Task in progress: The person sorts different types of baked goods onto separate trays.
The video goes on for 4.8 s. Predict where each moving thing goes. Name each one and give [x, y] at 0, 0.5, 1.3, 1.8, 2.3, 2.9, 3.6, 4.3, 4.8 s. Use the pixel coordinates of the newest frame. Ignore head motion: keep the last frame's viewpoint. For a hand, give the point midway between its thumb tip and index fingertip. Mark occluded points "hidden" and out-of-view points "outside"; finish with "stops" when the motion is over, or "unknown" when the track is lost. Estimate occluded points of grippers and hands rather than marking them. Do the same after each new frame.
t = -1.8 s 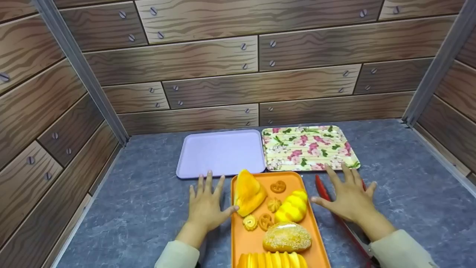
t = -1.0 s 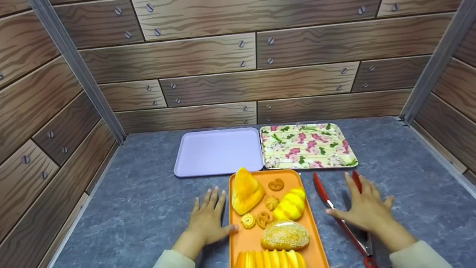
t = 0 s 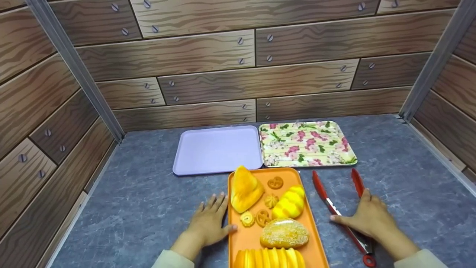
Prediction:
red and steel tongs: [350, 214] [349, 211] [352, 198] [342, 198] [338, 206] [342, 202] [340, 201] [342, 199] [339, 191]
small yellow ridged roll: [289, 203] [289, 203] [289, 203] [289, 203] [289, 203] [289, 203] [289, 203] [289, 202] [286, 186]
right hand: [355, 205] [355, 209] [355, 198] [346, 198] [339, 204] [345, 203] [343, 201] [346, 200] [343, 194]

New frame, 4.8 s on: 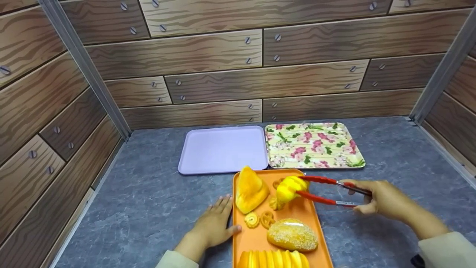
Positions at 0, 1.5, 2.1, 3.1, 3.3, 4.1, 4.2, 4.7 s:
red and steel tongs: [347, 195] [350, 156] [352, 158] [345, 162] [340, 165] [332, 203] [332, 211] [334, 226]
small yellow ridged roll: [292, 188] [326, 134] [334, 138] stops
right hand: [350, 198] [355, 163] [358, 164] [351, 164] [346, 167] [338, 206] [338, 212] [342, 225]

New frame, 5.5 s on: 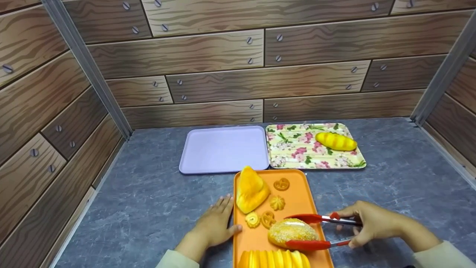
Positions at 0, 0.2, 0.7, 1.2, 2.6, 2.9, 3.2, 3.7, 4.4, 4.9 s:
red and steel tongs: [337, 232] [339, 226] [348, 191] [358, 169] [364, 169] [363, 168] [361, 167] [345, 182] [332, 235] [329, 248]
oval sesame bun: [292, 233] [293, 223] [307, 179] [321, 156] [334, 154] stops
right hand: [344, 234] [345, 227] [352, 195] [363, 173] [368, 172] [371, 172] [368, 171] [350, 186] [338, 234] [334, 251]

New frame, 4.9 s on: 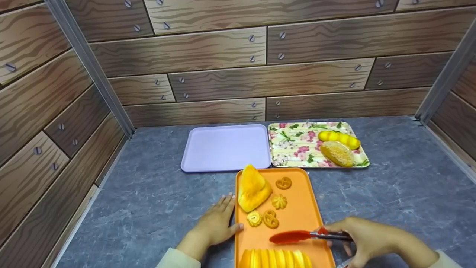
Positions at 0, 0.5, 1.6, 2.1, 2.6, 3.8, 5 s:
red and steel tongs: [331, 247] [334, 252] [329, 201] [328, 172] [330, 159] [324, 161] [326, 156]
long orange striped loaf: [275, 260] [275, 260] [279, 190] [289, 153] [300, 137] [301, 141] [303, 142]
right hand: [336, 251] [335, 255] [335, 205] [334, 177] [334, 165] [329, 164] [334, 158]

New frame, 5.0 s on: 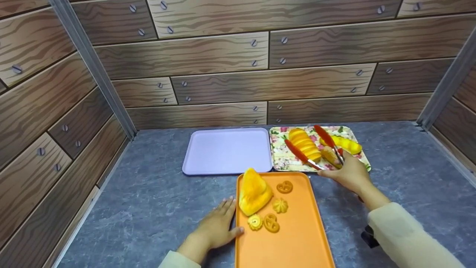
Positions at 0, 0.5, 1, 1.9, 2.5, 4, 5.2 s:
red and steel tongs: [327, 161] [312, 176] [297, 191] [287, 205] [286, 204] [300, 184] [317, 162]
triangular yellow bread: [254, 192] [254, 192] [254, 192] [254, 192] [253, 191] [261, 172] [284, 151]
right hand: [335, 163] [316, 177] [302, 191] [292, 209] [291, 206] [304, 192] [321, 170]

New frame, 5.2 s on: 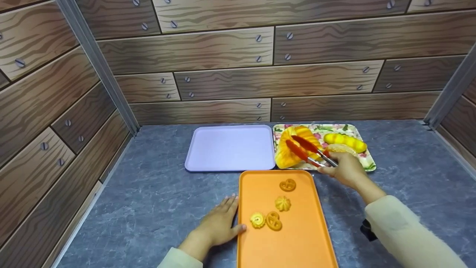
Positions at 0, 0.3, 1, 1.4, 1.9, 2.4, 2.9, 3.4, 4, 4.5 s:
red and steel tongs: [321, 161] [320, 162] [320, 163] [324, 164] [328, 169] [331, 185] [332, 195] [331, 196] [329, 197] [326, 193]
right hand: [325, 169] [324, 169] [324, 167] [330, 166] [336, 170] [335, 184] [336, 198] [334, 197] [332, 203] [328, 197]

